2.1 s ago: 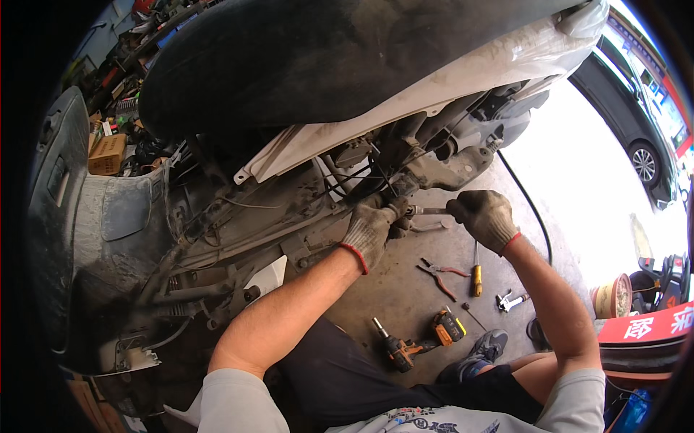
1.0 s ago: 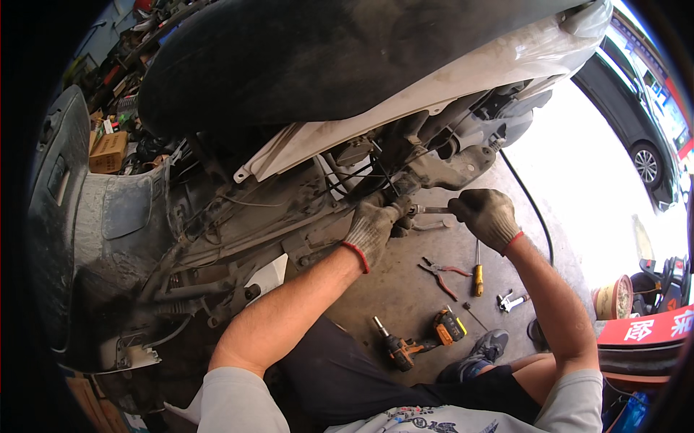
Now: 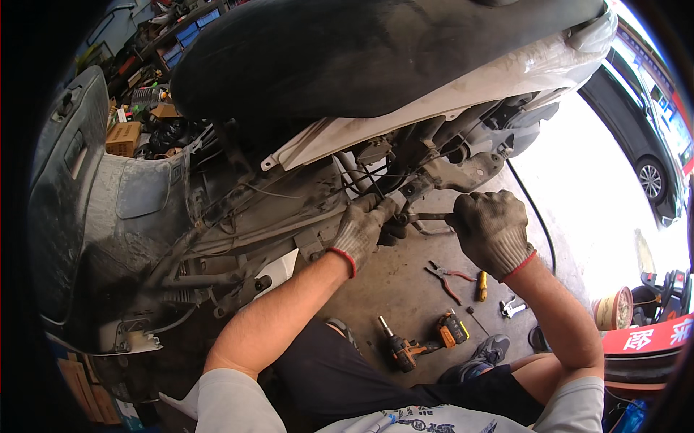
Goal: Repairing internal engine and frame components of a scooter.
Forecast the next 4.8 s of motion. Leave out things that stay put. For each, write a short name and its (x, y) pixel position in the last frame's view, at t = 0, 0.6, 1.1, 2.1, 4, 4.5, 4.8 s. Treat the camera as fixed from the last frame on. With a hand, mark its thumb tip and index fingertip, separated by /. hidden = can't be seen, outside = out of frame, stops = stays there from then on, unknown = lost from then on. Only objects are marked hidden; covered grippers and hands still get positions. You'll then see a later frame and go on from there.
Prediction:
metal wrench: (437, 216) (436, 215) (414, 215) (422, 210) (433, 215) (464, 205) (468, 202)
thin dark metal rod: (373, 182) (371, 179) (367, 177) (370, 176) (382, 179) (409, 172) (415, 173)
left hand: (396, 197)/(399, 209) (391, 196)/(394, 209) (383, 196)/(392, 206) (386, 191)/(395, 205) (398, 194)/(409, 208) (427, 194)/(435, 196) (428, 193)/(437, 192)
right hand: (455, 217)/(471, 219) (454, 217)/(470, 219) (452, 224)/(446, 214) (460, 203)/(455, 197) (467, 214)/(467, 206) (488, 204)/(493, 203) (489, 203)/(494, 200)

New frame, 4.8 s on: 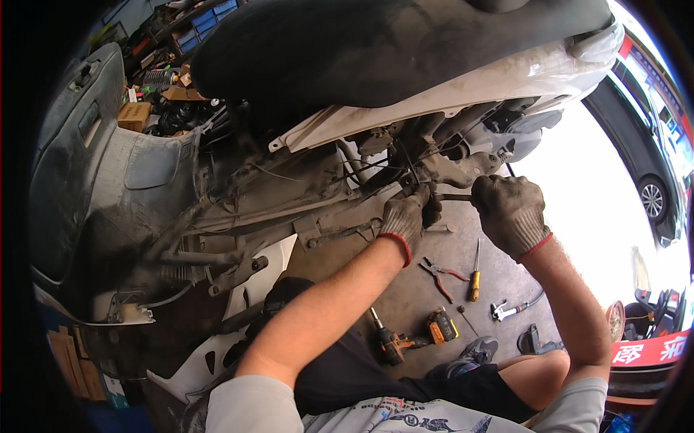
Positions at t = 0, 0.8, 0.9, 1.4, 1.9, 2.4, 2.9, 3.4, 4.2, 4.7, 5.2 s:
metal wrench: (461, 197) (450, 201) (449, 201) (449, 202) (448, 202) (448, 203) (446, 201) (438, 198) (444, 195) stops
left hand: (423, 187)/(432, 187) (410, 191)/(417, 188) stops
right hand: (481, 199)/(486, 196) (472, 203)/(476, 202) (472, 203)/(476, 203) (470, 207)/(475, 201) (470, 206)/(474, 202) (470, 207)/(474, 204) (469, 202)/(473, 199) (465, 198)/(460, 188) (466, 190)/(471, 189) (470, 191)/(474, 191) (464, 193)/(470, 191)

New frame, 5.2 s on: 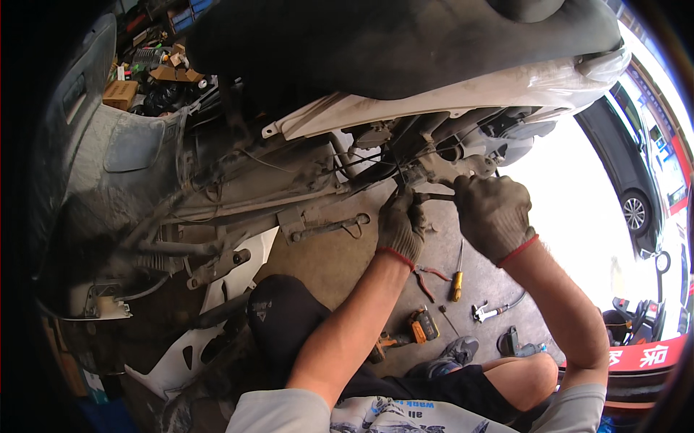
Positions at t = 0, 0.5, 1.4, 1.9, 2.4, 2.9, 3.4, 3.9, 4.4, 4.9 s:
metal wrench: (445, 197) (444, 199) (445, 198) (442, 196) (442, 197) (440, 198) (440, 199) (431, 206) stops
thin dark metal rod: (398, 168) (393, 165) (392, 157) (388, 153) (389, 153) (389, 153) (389, 154) (380, 167) stops
left hand: (404, 186)/(410, 187) (400, 186)/(405, 185) (402, 178)/(408, 183) (397, 174)/(401, 174) (397, 173)/(399, 169) (396, 173)/(400, 171) (401, 176)/(399, 168) (391, 188)/(395, 188) (386, 191)/(391, 194) (389, 191)/(393, 194)
right hand: (465, 195)/(469, 193) (469, 200)/(475, 199) (469, 202)/(470, 198) (465, 199)/(469, 198) (464, 199)/(469, 199) (460, 197)/(467, 197) (457, 199)/(464, 197) (452, 212)/(459, 209) (445, 214)/(453, 211) (447, 214)/(454, 212)

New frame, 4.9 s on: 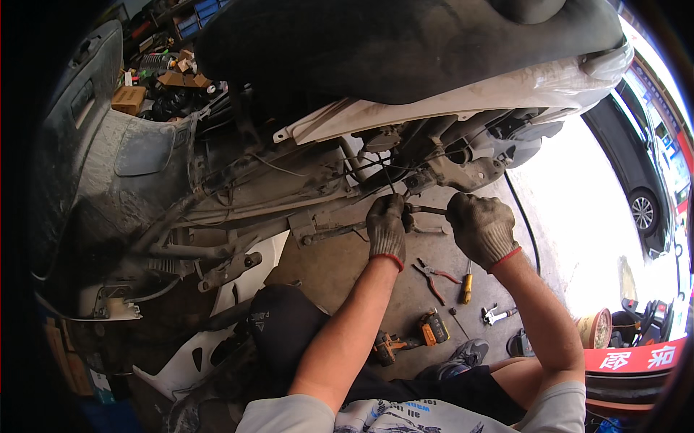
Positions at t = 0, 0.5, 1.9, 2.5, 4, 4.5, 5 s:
metal wrench: (436, 211) (428, 211) (429, 214) (429, 214) (393, 302) stops
thin dark metal rod: (387, 175) (384, 174) (386, 173) (386, 173) (377, 267) stops
air blow gun with black hose: (494, 316) (494, 316) (494, 316) (494, 316) (487, 307) (491, 168) (446, 146)
left hand: (398, 194)/(403, 198) (391, 194)/(397, 199) (395, 192)/(400, 197) (396, 191)/(399, 197) (381, 230)/(381, 231) (361, 150)/(369, 149) (369, 140)/(382, 139)
right hand: (456, 217)/(463, 214) (454, 218)/(452, 212) (444, 213)/(448, 217) (444, 214)/(444, 221) (490, 309)/(492, 299) (490, 190)/(482, 175) (430, 136)/(421, 139)

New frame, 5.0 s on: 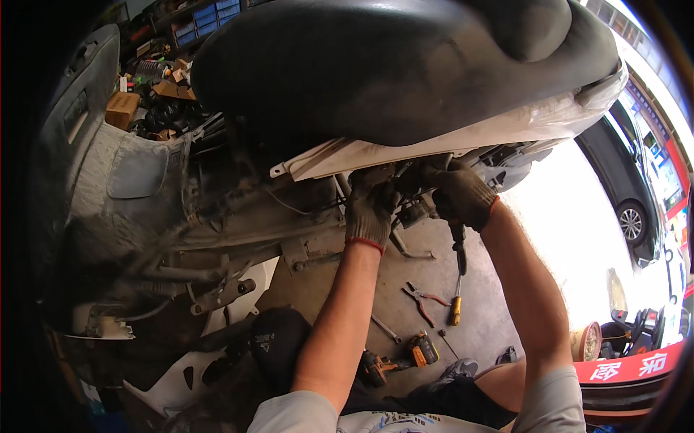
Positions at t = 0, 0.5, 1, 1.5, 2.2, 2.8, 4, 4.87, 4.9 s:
air blow gun with black hose: (442, 186) (425, 194) (420, 195) (419, 195) (423, 201) (465, 315) (442, 336) stops
left hand: (363, 171)/(376, 169) (373, 173)/(378, 167) (379, 170)/(380, 166) (376, 170)/(378, 165) (366, 178)/(373, 176) (364, 208)/(362, 211) (360, 198)/(361, 196) (367, 189)/(363, 184) (368, 190)/(364, 185)
right hand: (425, 171)/(416, 173) (420, 168)/(413, 177) (418, 169)/(414, 176) (417, 171)/(412, 176) (427, 199)/(425, 202) (452, 321)/(452, 314) (355, 216)/(358, 206) (358, 204)/(365, 193) (358, 205)/(365, 194)

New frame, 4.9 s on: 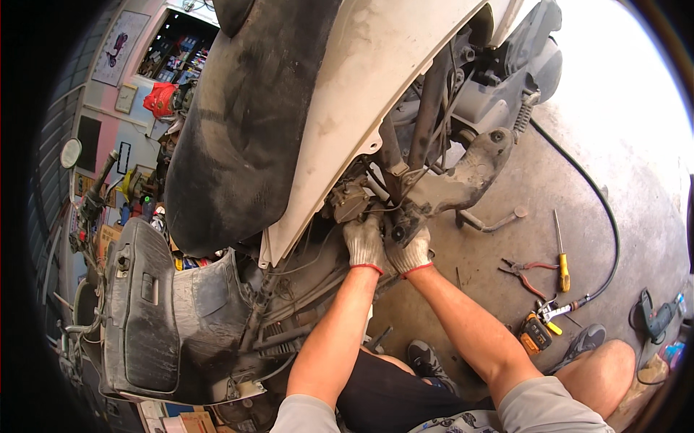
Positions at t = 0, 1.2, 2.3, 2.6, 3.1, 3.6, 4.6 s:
left hand: (380, 206)/(377, 201) (382, 208)/(381, 206) (382, 204)/(373, 194) (381, 203)/(376, 193) (377, 215)/(376, 201) (386, 228)/(383, 218) (389, 217)/(391, 214)
right hand: (384, 223)/(388, 206) (385, 233)/(389, 213) (387, 237)/(389, 231) (388, 235)/(387, 231) (389, 243)/(389, 240) (402, 231)/(405, 224) (402, 226)/(403, 218)

